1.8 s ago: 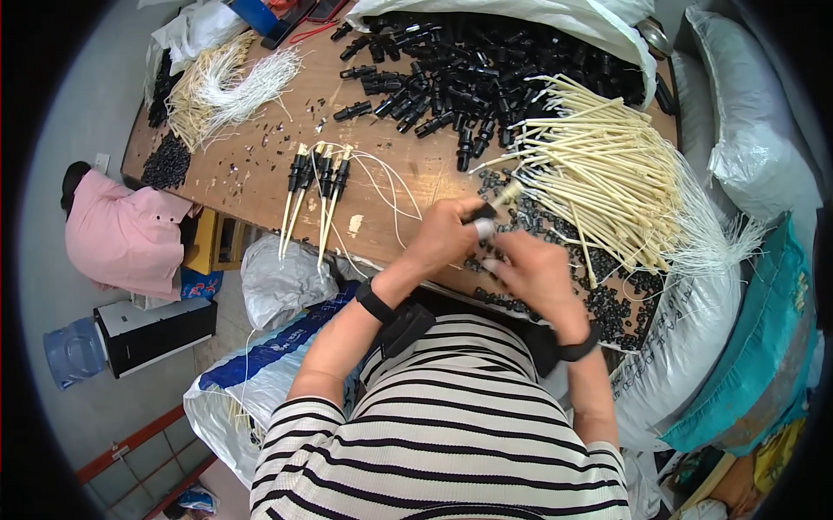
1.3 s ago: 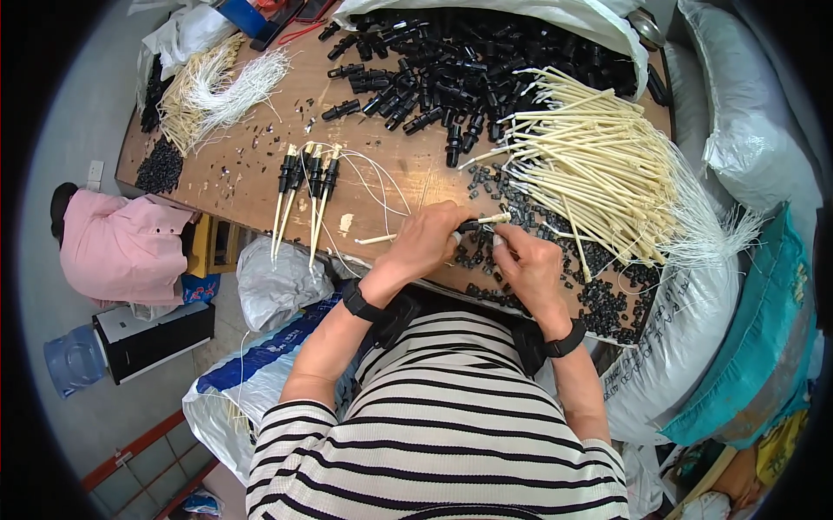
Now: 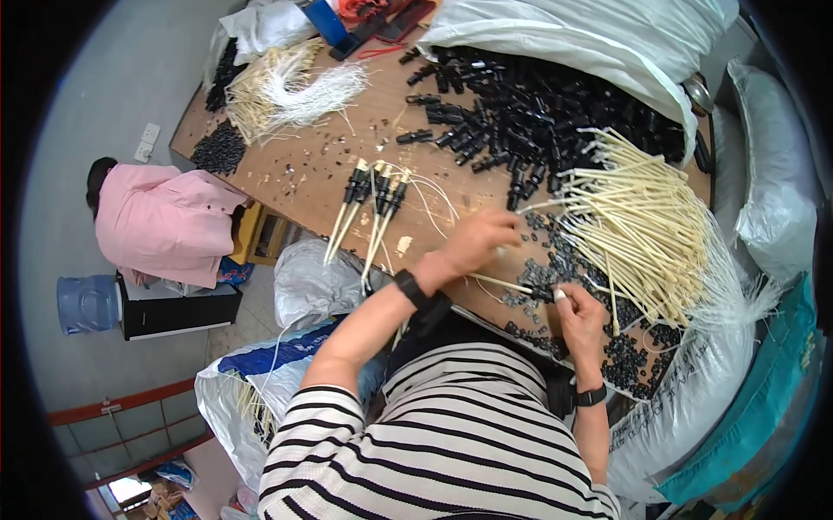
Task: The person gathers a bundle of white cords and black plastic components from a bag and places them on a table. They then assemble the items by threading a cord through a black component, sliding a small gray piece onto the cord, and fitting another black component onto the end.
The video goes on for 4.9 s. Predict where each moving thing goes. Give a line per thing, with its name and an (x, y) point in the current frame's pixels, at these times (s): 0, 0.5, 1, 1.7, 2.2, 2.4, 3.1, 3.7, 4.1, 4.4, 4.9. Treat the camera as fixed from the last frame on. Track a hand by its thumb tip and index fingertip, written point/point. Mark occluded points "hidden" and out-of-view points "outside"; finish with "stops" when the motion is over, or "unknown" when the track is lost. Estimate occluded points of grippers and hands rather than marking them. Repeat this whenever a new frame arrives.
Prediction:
black plastic connector: (543, 292) (532, 290) (536, 271) (545, 285) (529, 273) (428, 208) (366, 184) stops
cream rod with white cord: (514, 286) (508, 285) (500, 269) (514, 279) (478, 268) (401, 226) (364, 213) stops
black plastic connector: (515, 191) (515, 191) (515, 191) (515, 191) (515, 191) (515, 191) (514, 192) (525, 255) (506, 251) (492, 238) (516, 259)
cream rod with white cord: (612, 291) (612, 291) (612, 291) (612, 291) (612, 291) (612, 291) (591, 272) (546, 281) (535, 253) (469, 245) (500, 264)
left hand: (500, 242)/(516, 238) (504, 225)/(512, 212) (537, 271)/(548, 256) (532, 286)/(547, 276) (516, 275)/(529, 260) (430, 210)/(430, 200) (500, 199)/(502, 187) (521, 245)/(529, 242) (513, 263)/(517, 253) (497, 249)/(493, 241) (513, 267)/(520, 255)
right hand: (556, 293)/(554, 287) (547, 285)/(543, 285) (541, 277)/(537, 274) (567, 282)/(561, 269) (534, 284)/(539, 274) (543, 275)/(546, 266) (593, 288)/(597, 277) (557, 297)/(553, 278) (587, 279)/(588, 288) (636, 289)/(616, 289) (531, 288)/(535, 273)

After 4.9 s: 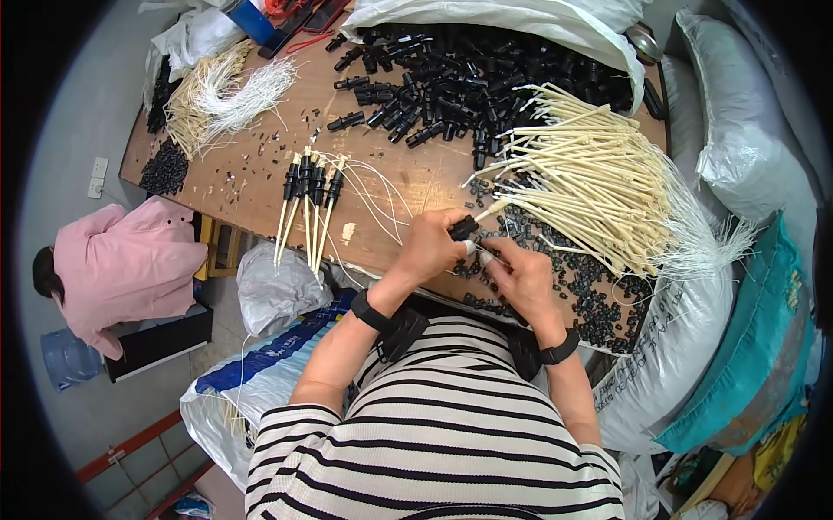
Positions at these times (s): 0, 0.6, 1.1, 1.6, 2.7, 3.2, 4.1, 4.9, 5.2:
black plastic connector: (462, 229) (479, 242) (475, 257) (495, 256) (505, 255) (482, 253) (345, 192) stops
cream rod with white cord: (449, 237) (440, 243) (451, 255) (469, 253) (476, 266) (444, 259) (329, 222) stops
black plastic connector: hidden hidden hidden hidden hidden hidden hidden (474, 228) (494, 244)
cream rod with white cord: hidden hidden hidden hidden hidden hidden hidden (501, 247) (520, 256)
left hand: (464, 238)/(470, 225) (462, 250)/(484, 232) (467, 250)/(472, 246) (481, 226)/(494, 212) (497, 264)/(514, 240) (480, 262)/(490, 248) (418, 162)/(421, 133) (456, 219)/(478, 217) (472, 234)/(496, 225)
right hand: (485, 257)/(488, 241) (492, 254)/(490, 240) (489, 259)/(485, 248) (510, 249)/(506, 248) (528, 252)/(523, 242) (505, 265)/(503, 253) (548, 255)/(551, 242) (519, 263)/(514, 240) (527, 254)/(533, 239)

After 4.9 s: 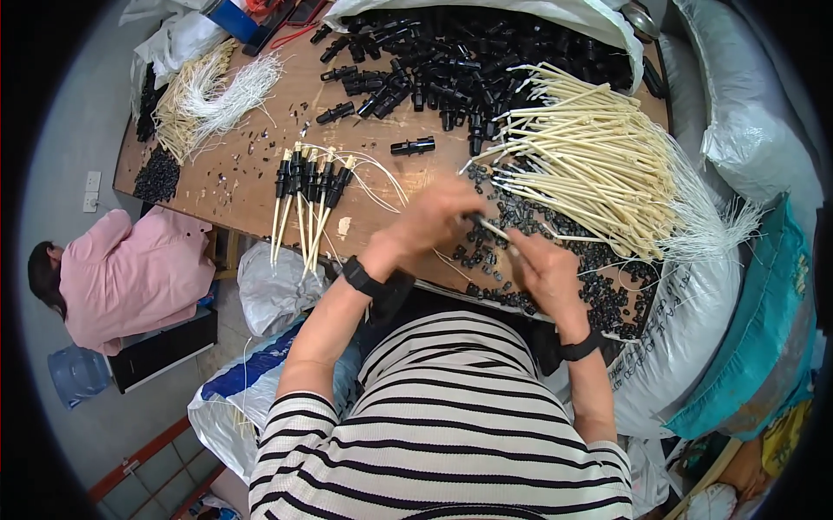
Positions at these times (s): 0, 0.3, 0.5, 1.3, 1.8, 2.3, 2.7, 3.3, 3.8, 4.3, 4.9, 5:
black plastic connector: (474, 216) (495, 232) (504, 242) (465, 216) (480, 234) (484, 241) (476, 242) (503, 251) (492, 245) (507, 233) (488, 233) (487, 233)
cream rod with white cord: (502, 234) (522, 243) (517, 245) (452, 219) (459, 230) (463, 237) (467, 242) (478, 250) (461, 243) (467, 232) stops
left hand: (454, 207)/(477, 204) (471, 222)/(496, 213) (492, 247)/(517, 232) (456, 228)/(470, 213) (458, 237)/(480, 220) (464, 241)/(486, 222) (468, 247)/(490, 226) (469, 211)/(494, 200) (420, 187)/(426, 168) (491, 234)/(504, 225) (479, 232)/(491, 219) (477, 233)/(489, 221)
right hand: (521, 250)/(515, 227) (529, 241)/(535, 225) (518, 238)/(526, 234) (496, 242)/(498, 234) (495, 243)/(494, 233) (498, 245)/(497, 235) (494, 244)/(491, 233) (519, 249)/(515, 240) (505, 236)/(501, 239) (501, 227)/(496, 229) (499, 237)/(499, 227) (498, 240)/(497, 229)

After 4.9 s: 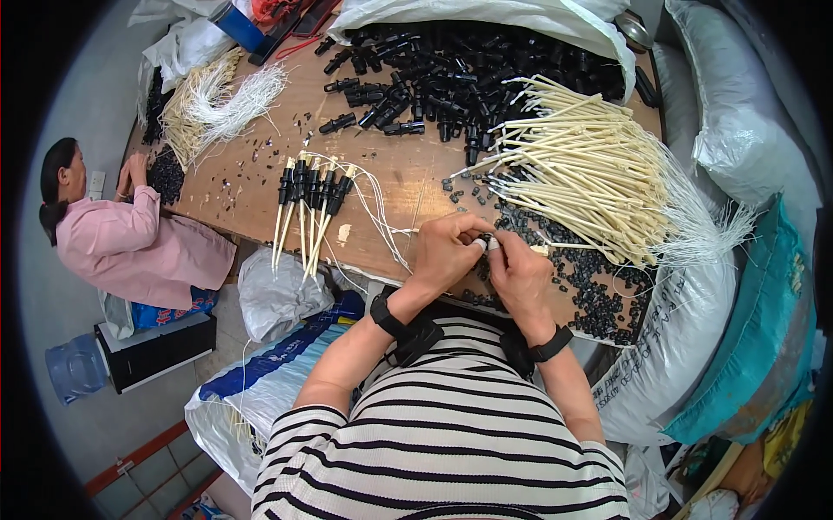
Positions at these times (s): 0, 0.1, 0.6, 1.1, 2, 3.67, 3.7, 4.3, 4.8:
black plastic connector: (484, 240) (484, 241) (484, 246) (485, 256) (502, 256) (325, 191) stops
cream rod with white cord: (469, 239) (470, 240) (475, 244) (475, 253) (484, 245) (317, 223) stops
black plastic connector: (404, 129) (404, 129) (404, 129) (404, 129) (404, 129) (438, 181) (439, 188) (501, 233) (437, 214)
cream rod with white cord: hidden hidden hidden hidden hidden (540, 225) (543, 222) (481, 243) (427, 220)
left hand: (476, 240)/(488, 227) (474, 240)/(485, 228) (472, 241)/(481, 234) (477, 242)/(483, 237) (485, 263)/(512, 235) (429, 183)/(440, 169) (433, 192)/(444, 179) (474, 242)/(493, 238) (455, 224)/(464, 198)
right hand: (495, 244)/(495, 234) (494, 247)/(493, 237) (493, 258)/(493, 249) (501, 266)/(496, 253) (513, 252)/(511, 244) (581, 244)/(582, 237) (576, 242)/(575, 234) (509, 247)/(514, 241) (567, 216)/(575, 211)

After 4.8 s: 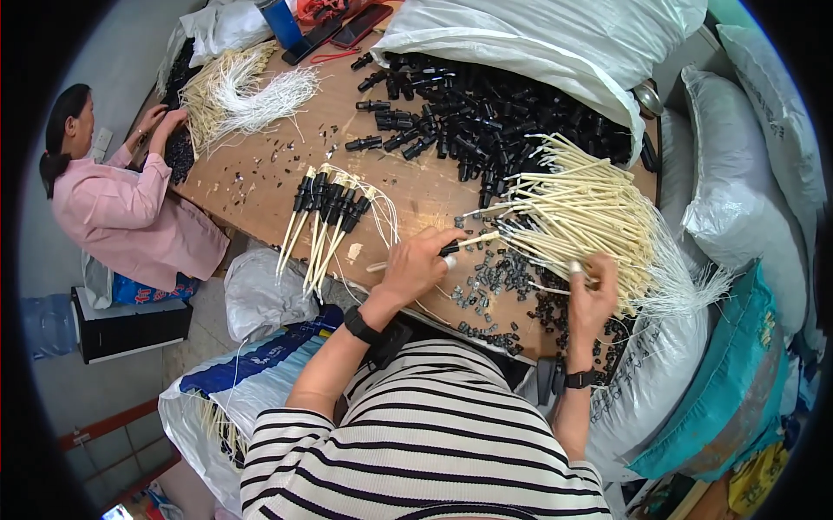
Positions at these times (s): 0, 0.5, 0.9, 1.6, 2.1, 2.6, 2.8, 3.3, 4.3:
black plastic connector: (448, 248) (499, 267) (443, 241) (465, 256) (477, 270) (479, 277) (478, 280) (491, 279) (488, 272)
cream rod with white cord: (436, 252) (463, 264) (433, 246) (460, 259) (450, 267) (459, 273) (460, 276) (465, 275) (468, 277)
left hand: (461, 259)/(473, 237) (484, 272)/(501, 251) (453, 252)/(456, 238) (465, 269)/(475, 255) (454, 275)/(479, 257) (466, 275)/(483, 257) (465, 277)/(475, 273) (441, 223)/(451, 214) (478, 271)/(480, 262)
right hand: (564, 266)/(571, 262) (523, 261)/(523, 277) (590, 257)/(569, 270) (487, 285)/(492, 273) (495, 279)/(492, 270) (488, 281)/(488, 273) (486, 284)/(484, 273) (508, 278)/(504, 276) (492, 274)/(491, 271)

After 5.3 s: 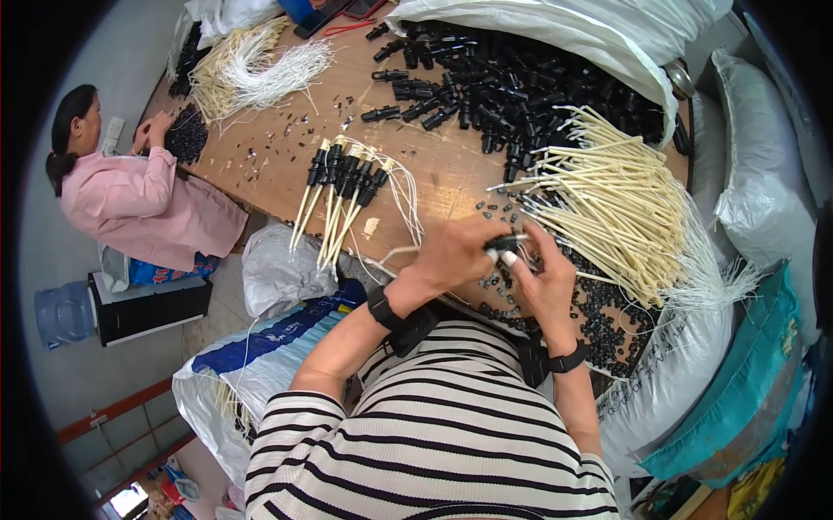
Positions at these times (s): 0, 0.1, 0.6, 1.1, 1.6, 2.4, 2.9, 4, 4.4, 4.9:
black plastic connector: (502, 243) (455, 215) (347, 174) stops
cream rod with white cord: (462, 246) (431, 221) (338, 204) stops
black plastic connector: hidden hidden (494, 142) (467, 171) (492, 235) (490, 237) (501, 252) (511, 264) (514, 257) (520, 263)
cream rod with white cord: hidden hidden hidden (564, 258) (523, 260) (480, 242) (468, 249) (485, 262) (485, 256) (492, 267)
left hand: (484, 249)/(494, 230) (445, 217)/(449, 204) (484, 157)/(494, 133) (463, 177)/(470, 162) (491, 232)/(504, 228) (488, 248)/(500, 235) (477, 255)/(504, 237) (477, 215)/(487, 204) (511, 249)/(521, 234) (506, 258)/(526, 242)
right hand: (516, 254)/(524, 232) (538, 248)/(544, 235) (579, 278)/(584, 264) (570, 269)/(570, 253) (540, 277)/(554, 251) (508, 268)/(509, 256) (518, 261)/(515, 248) (526, 259)/(524, 256) (521, 253)/(514, 249) (541, 256)/(535, 249)

